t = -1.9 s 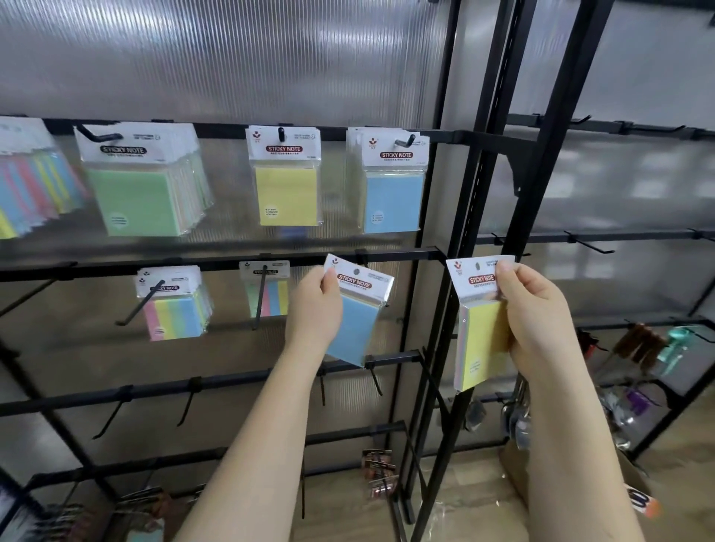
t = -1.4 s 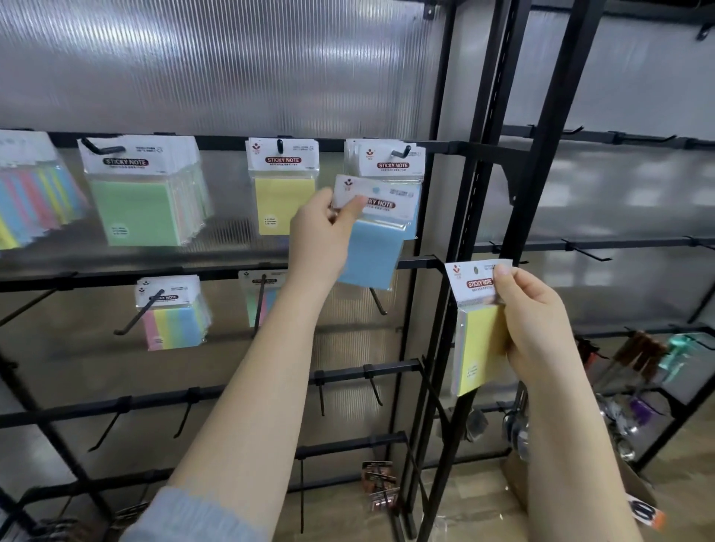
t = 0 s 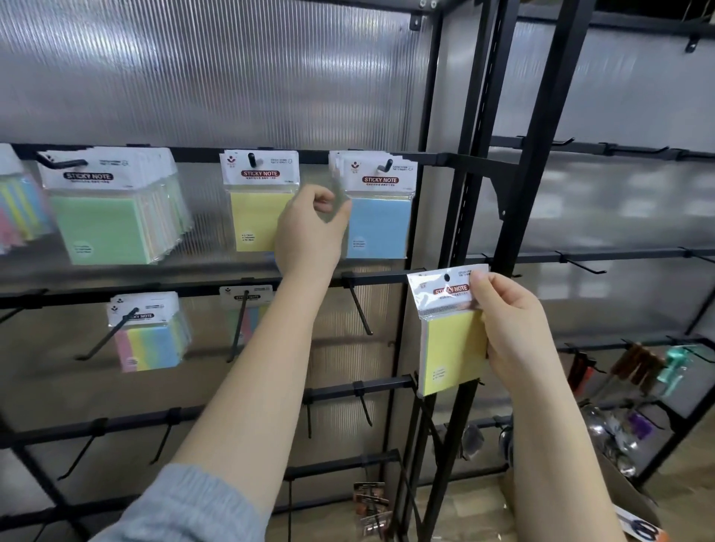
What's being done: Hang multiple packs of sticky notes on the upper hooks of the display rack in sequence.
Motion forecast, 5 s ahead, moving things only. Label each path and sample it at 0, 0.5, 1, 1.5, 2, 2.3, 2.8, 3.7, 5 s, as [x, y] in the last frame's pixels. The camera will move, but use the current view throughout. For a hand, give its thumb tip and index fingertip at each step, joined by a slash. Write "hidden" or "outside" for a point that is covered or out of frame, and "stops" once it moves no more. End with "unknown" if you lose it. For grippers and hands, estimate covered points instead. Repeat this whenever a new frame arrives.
yellow sticky note pack: [451, 333] [358, 288] [264, 206] [256, 209] [263, 208] [270, 206] stops
green-pink-blue-yellow striped sticky note pack: [246, 313] [246, 313] [246, 313] [246, 313] [246, 313] [246, 313] [246, 313] [245, 318] [240, 383]
left hand: [346, 195]/[333, 198] [228, 257]/[237, 273] [155, 268]/[166, 283] [122, 272]/[134, 288] [130, 288]/[141, 301] [132, 294]/[143, 306] [123, 305]/[135, 315] [98, 306]/[112, 308] [155, 305]/[167, 314]
right hand: [472, 271]/[454, 297] [377, 231]/[364, 249] [274, 144]/[275, 176] [280, 158]/[277, 187] [287, 166]/[297, 170] [295, 224]/[304, 223] [292, 295]/[296, 294] [260, 304]/[272, 308] [257, 342]/[257, 359]

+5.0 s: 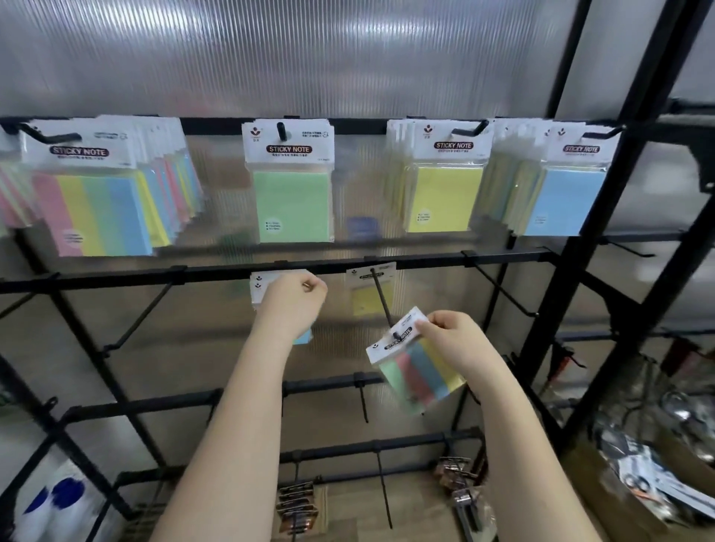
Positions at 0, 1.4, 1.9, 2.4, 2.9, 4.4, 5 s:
green-pink-blue-yellow striped sticky note pack: [416, 363] [505, 320] [519, 344] [525, 358] [554, 337] [554, 304] [546, 301]
yellow sticky note pack: [372, 291] [381, 304] [390, 346] [395, 370] [418, 281] [457, 202] [469, 183]
left hand: [316, 283]/[329, 292] [364, 276]/[372, 299] [372, 302]/[367, 331] [384, 308]/[377, 345] [407, 220]/[398, 260] [453, 145]/[426, 182] [463, 117]/[447, 149]
right hand: [418, 322]/[421, 339] [512, 268]/[499, 283] [536, 284]/[522, 299] [548, 299]/[530, 308] [571, 279]/[554, 287] [566, 243]/[552, 264] [553, 240]/[539, 260]

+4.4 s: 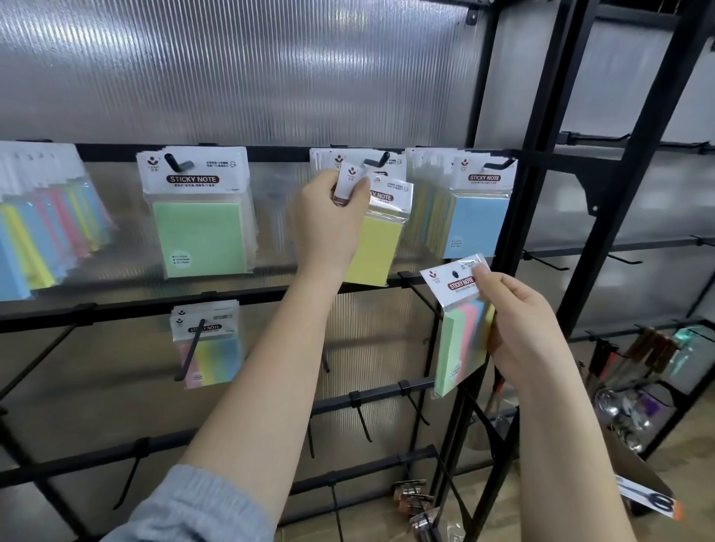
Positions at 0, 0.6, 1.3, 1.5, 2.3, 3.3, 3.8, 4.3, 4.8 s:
green-pink-blue-yellow striped sticky note pack: [461, 327] [454, 324] [461, 318] [466, 307] [361, 312] outside outside outside outside
yellow sticky note pack: [374, 229] [377, 212] [371, 211] stops
left hand: [363, 174]/[343, 210] [364, 149]/[352, 179] [359, 155]/[342, 182] [357, 158]/[335, 177] [160, 267]/[178, 281] outside outside outside outside
right hand: [473, 266]/[461, 287] [462, 263]/[451, 283] [469, 257]/[459, 276] [472, 246]/[464, 265] [375, 256]/[359, 268] outside outside outside [24, 224]/[29, 212]

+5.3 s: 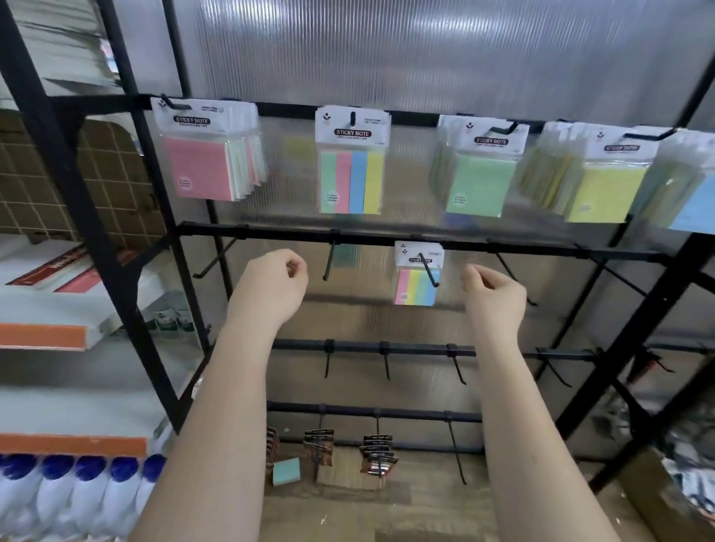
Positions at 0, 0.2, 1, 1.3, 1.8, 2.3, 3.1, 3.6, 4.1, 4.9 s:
pink-yellow-green-blue striped sticky note pack: [417, 277] [417, 277] [415, 278] [413, 281] [440, 314] [483, 290] [509, 279] [524, 291] [536, 314] [439, 283]
pink sticky note pack: hidden hidden hidden hidden [421, 270] [421, 270] [430, 276] [433, 295] [435, 315] [279, 304]
left hand: [299, 262]/[306, 260] [327, 259]/[334, 261] [346, 247]/[349, 249] [345, 248]/[348, 249] [368, 252]/[374, 256] [405, 271]/[407, 278] [414, 264]/[416, 276] [404, 269]/[415, 286] [408, 273]/[417, 297] [237, 256]/[251, 288]
right hand: [471, 268]/[466, 264] [475, 278]/[469, 274] [442, 264]/[445, 264] [431, 263]/[436, 280] [451, 275]/[451, 296] [497, 244]/[485, 264] [529, 238]/[516, 256] [545, 250]/[529, 268] [565, 264]/[546, 286] [462, 237]/[453, 255]

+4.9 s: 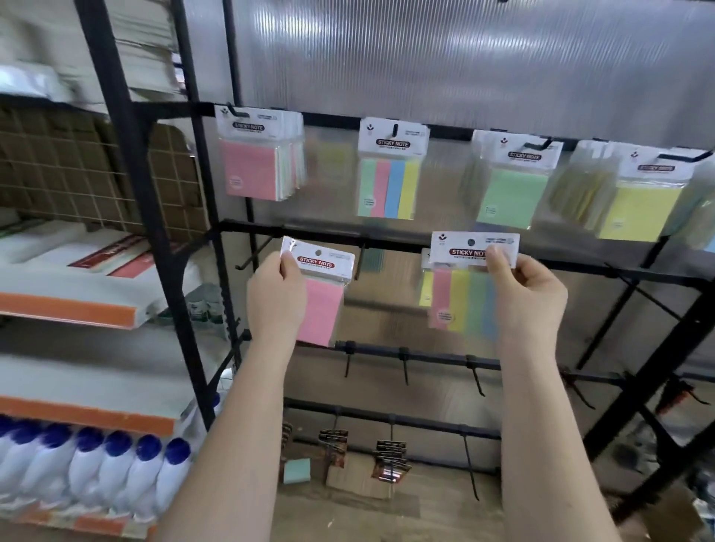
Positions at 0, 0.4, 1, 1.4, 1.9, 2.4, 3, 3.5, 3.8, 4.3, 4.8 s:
pink-yellow-green-blue striped sticky note pack: [467, 286] [405, 197] [392, 175] stops
pink sticky note pack: [317, 295] [278, 247] [272, 192] [252, 179] [228, 144] [236, 148] [247, 155] [253, 160] stops
left hand: [281, 249]/[293, 279] [240, 200]/[253, 219] [232, 151]/[247, 171] [215, 137]/[233, 156] [205, 96]/[214, 118] [210, 100]/[219, 117] [228, 108]/[227, 138] [242, 156]/[221, 146] [251, 206]/[235, 198] [342, 236]/[345, 238] [388, 244]/[392, 246]
right hand: [492, 243]/[483, 259] [417, 154]/[416, 167] [404, 136]/[411, 154] [406, 135]/[432, 134] [366, 188]/[371, 178] [350, 208]/[350, 200] [354, 226]/[357, 216] [355, 267]/[373, 250] [368, 290]/[384, 276] [454, 319]/[472, 308] [478, 284]/[484, 272]

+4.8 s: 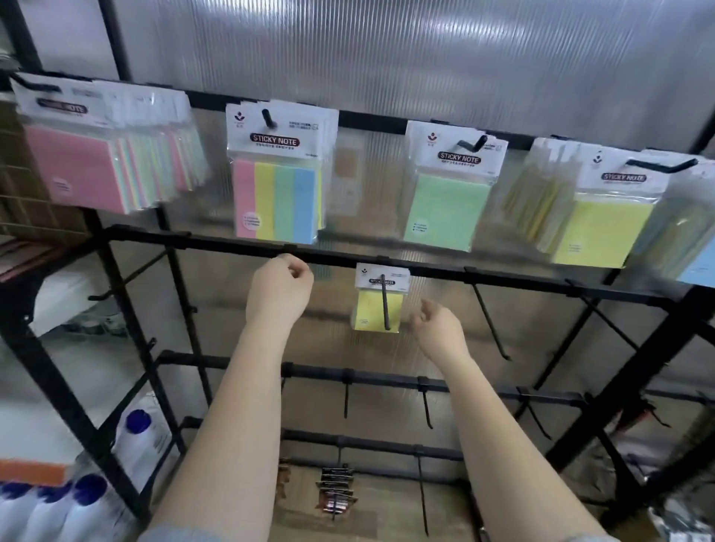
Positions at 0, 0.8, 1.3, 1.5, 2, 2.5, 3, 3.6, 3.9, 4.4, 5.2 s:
yellow sticky note pack: [380, 301] [377, 302] [386, 317] [384, 330] [400, 363] [458, 345] [483, 350] [503, 346] [499, 352] [498, 358] [619, 361]
green sticky note pack: hidden hidden [370, 278] [370, 278] [370, 278] [372, 297] [376, 306] [350, 357] [333, 367] [281, 330] [625, 294]
left hand: [300, 266]/[308, 266] [294, 259]/[300, 262] [302, 261]/[307, 264] [312, 265]/[317, 266] [357, 280]/[352, 282] [362, 289]/[358, 288] [367, 282]/[375, 296] [365, 307]/[364, 335] [364, 315]/[362, 344] [371, 293]/[364, 324] [450, 193]/[441, 236]
right hand: [416, 310]/[427, 294] [402, 291]/[406, 293] [406, 292]/[398, 297] [412, 300]/[405, 316] [423, 306]/[422, 334] [494, 289]/[479, 310] [527, 294]/[508, 310] [563, 295]/[542, 310] [556, 299]/[535, 314] [570, 306]/[546, 320] [660, 288]/[636, 311]

